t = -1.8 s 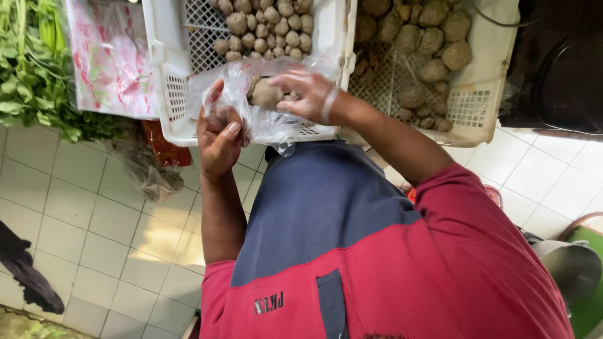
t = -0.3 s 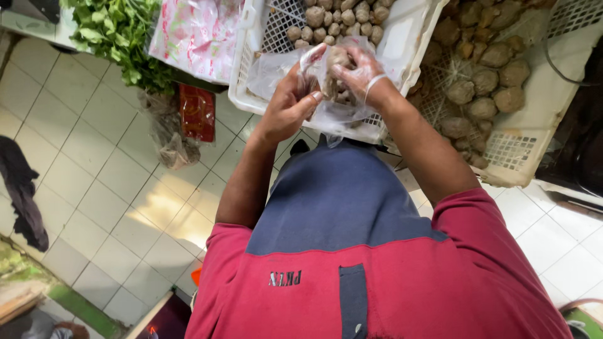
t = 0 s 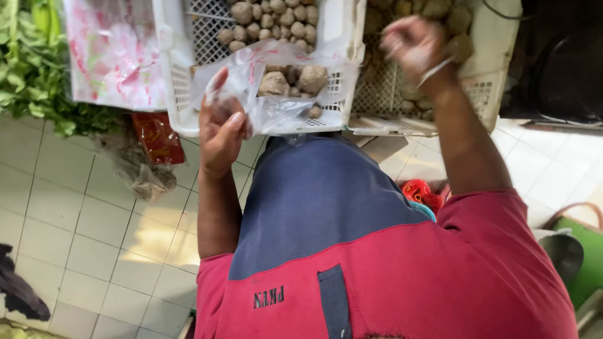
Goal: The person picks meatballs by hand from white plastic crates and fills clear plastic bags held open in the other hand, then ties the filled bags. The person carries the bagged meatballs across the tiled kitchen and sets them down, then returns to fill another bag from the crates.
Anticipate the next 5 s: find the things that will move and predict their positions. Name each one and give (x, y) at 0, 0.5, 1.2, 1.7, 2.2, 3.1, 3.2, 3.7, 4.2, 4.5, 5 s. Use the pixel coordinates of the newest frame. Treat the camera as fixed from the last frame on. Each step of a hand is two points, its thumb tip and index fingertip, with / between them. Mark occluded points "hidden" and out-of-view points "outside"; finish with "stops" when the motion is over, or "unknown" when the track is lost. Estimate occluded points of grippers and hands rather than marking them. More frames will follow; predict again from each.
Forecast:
clear plastic bag: (278, 89) (277, 82) (272, 82) (259, 63) (280, 83) (276, 70) (275, 69) (287, 61) (295, 61) (298, 58) (296, 47)
large meatball: (313, 78) (308, 74) (301, 63) (294, 54) hidden hidden hidden hidden hidden hidden hidden
large meatball: (384, 68) (332, 76) (268, 85) (262, 81) hidden hidden hidden hidden hidden hidden hidden
large meatball: hidden hidden hidden hidden hidden (438, 20) (404, 16) (279, 80) (286, 78) (284, 77) hidden
large meatball: hidden hidden hidden hidden hidden hidden hidden (446, 52) (446, 52) (400, 59) (292, 74)
left hand: (240, 117)/(226, 72) (240, 106)/(226, 62) (236, 111)/(213, 63) (172, 53)/(157, 41) (234, 112)/(211, 72) (243, 108)/(223, 66) (241, 108)/(223, 65) (255, 104)/(237, 60) (256, 107)/(237, 63) (257, 101)/(238, 58) (257, 98)/(238, 57)
right hand: (390, 39)/(389, 33) (394, 67)/(393, 46) (281, 111)/(275, 84) (363, 59)/(366, 66) (367, 119)/(363, 98) (425, 34)/(430, 6) (404, 28)/outside (278, 89)/(269, 58) (456, 47)/(462, 32) (452, 60)/(439, 43) (294, 81)/(272, 65)

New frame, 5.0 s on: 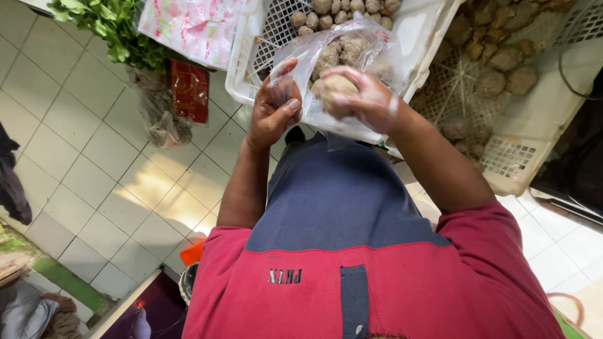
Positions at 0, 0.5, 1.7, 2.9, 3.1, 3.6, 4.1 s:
clear plastic bag: (351, 71) (344, 81) (337, 76) (342, 75) (343, 70) (345, 74) (349, 74)
large meatball: (337, 93) (331, 91) (321, 90) (324, 88) (321, 88) hidden hidden
large meatball: hidden hidden (330, 53) (327, 62) (327, 63) (334, 61) (340, 62)
large meatball: hidden hidden (481, 85) (435, 77) (347, 86) (346, 86) (355, 86)
left hand: (297, 104)/(294, 61) (291, 106)/(288, 64) (300, 97)/(298, 54) (296, 97)/(291, 55) (291, 96)/(286, 54) (286, 99)/(280, 57) (290, 103)/(283, 59)
right hand: (337, 100)/(321, 77) (491, 39)/(495, 42) (331, 47)/(333, 31) (444, 82)/(432, 56) (340, 91)/(331, 66) (503, 48)/(538, 24) (467, 90)/(485, 79)

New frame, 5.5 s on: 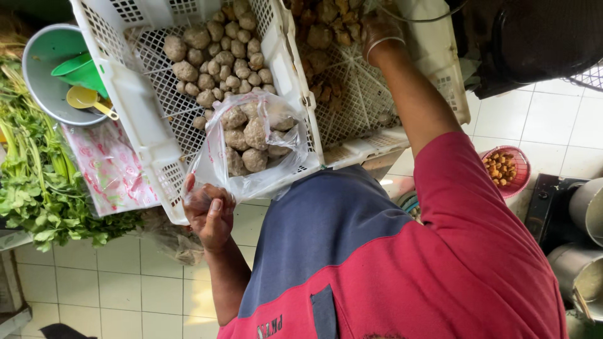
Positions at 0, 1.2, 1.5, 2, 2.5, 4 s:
clear plastic bag: (254, 141) (241, 144) (247, 149) (248, 147) (250, 146) (240, 147)
large meatball: (319, 37) (319, 37) (319, 37) (319, 37) (300, 86) (234, 174)
left hand: (218, 202)/(191, 172) (226, 194)/(196, 171) (212, 194)/(177, 170) (215, 197)/(182, 173) (225, 187)/(215, 182) (220, 188)/(191, 167)
right hand: (374, 45)/(363, 12) (249, 182)/(236, 173) (300, 74)/(299, 58) (322, 81)/(306, 56) (312, 82)/(290, 73) (333, 69)/(332, 57)

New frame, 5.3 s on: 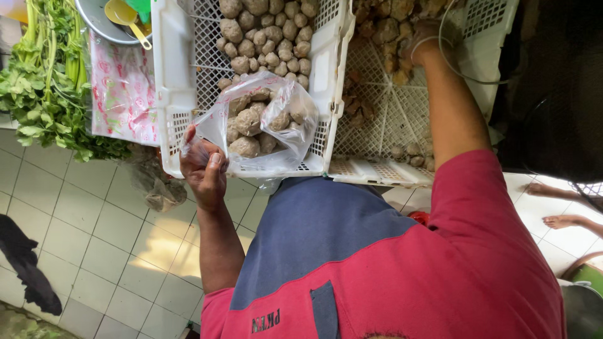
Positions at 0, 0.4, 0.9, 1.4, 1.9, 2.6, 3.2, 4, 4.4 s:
clear plastic bag: (259, 124) (260, 122) (260, 118) (264, 120) (267, 119) (239, 138) (254, 128) stops
large meatball: hidden (392, 56) (249, 135) (249, 119) (246, 120) hidden hidden hidden hidden
left hand: (218, 155)/(192, 126) (223, 152)/(201, 121) (232, 151)/(211, 118) (234, 155)/(216, 123) (225, 154)/(206, 126) (158, 127)/(166, 109) (211, 150)/(184, 128) (213, 144)/(194, 118) (219, 145)/(201, 118)
right hand: (411, 43)/(413, 28) (404, 44)/(394, 40) (252, 123)/(239, 118) (292, 123)/(291, 104) (336, 99)/(340, 89) (274, 115)/(269, 106) (307, 166)/(308, 156) (305, 157)/(311, 150) (311, 148)/(318, 143)

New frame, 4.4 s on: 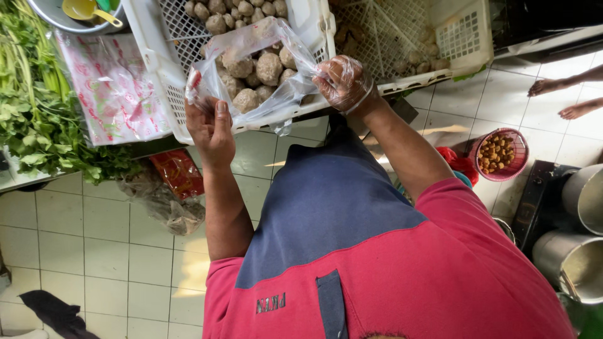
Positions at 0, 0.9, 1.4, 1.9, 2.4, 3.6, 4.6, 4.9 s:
clear plastic bag: (254, 75) (252, 74) (251, 75) (250, 77) (252, 75) (252, 73) (245, 66) (241, 68)
left hand: (224, 102)/(198, 77) (216, 115)/(194, 101) (221, 116)/(185, 101) (221, 118)/(185, 105) (223, 115)/(187, 100) (228, 111)/(197, 92) (233, 101)/(200, 79) (229, 90)/(194, 67)
right hand: (315, 79)/(321, 69) outside outside outside outside outside outside outside

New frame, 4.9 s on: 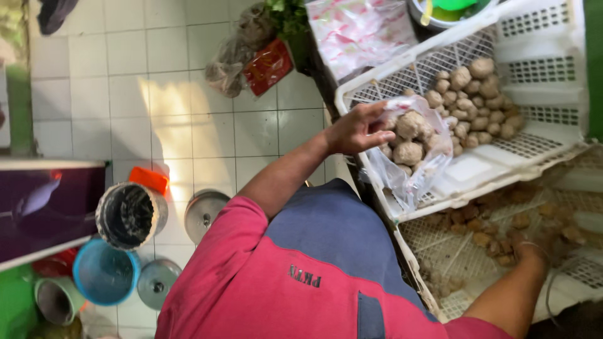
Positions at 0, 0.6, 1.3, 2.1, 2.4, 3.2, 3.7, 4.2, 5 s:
large meatball: hidden (533, 240) (530, 247) (527, 255) (522, 242) stops
left hand: (388, 138)/(403, 105) (391, 140)/(406, 108) (386, 142)/(407, 111) (365, 143)/(382, 115) (364, 139)/(377, 109) (370, 143)/(387, 110) (378, 145)/(392, 125) (377, 144)/(381, 135) (366, 136)/(376, 124)
right hand: (519, 225)/(535, 227) (548, 221)/(553, 220) outside (555, 252)/(556, 253) (523, 236)/(535, 243) (459, 226)/(479, 215) (433, 263)/(452, 271) (442, 259)/(450, 268) (447, 238)/(466, 234)

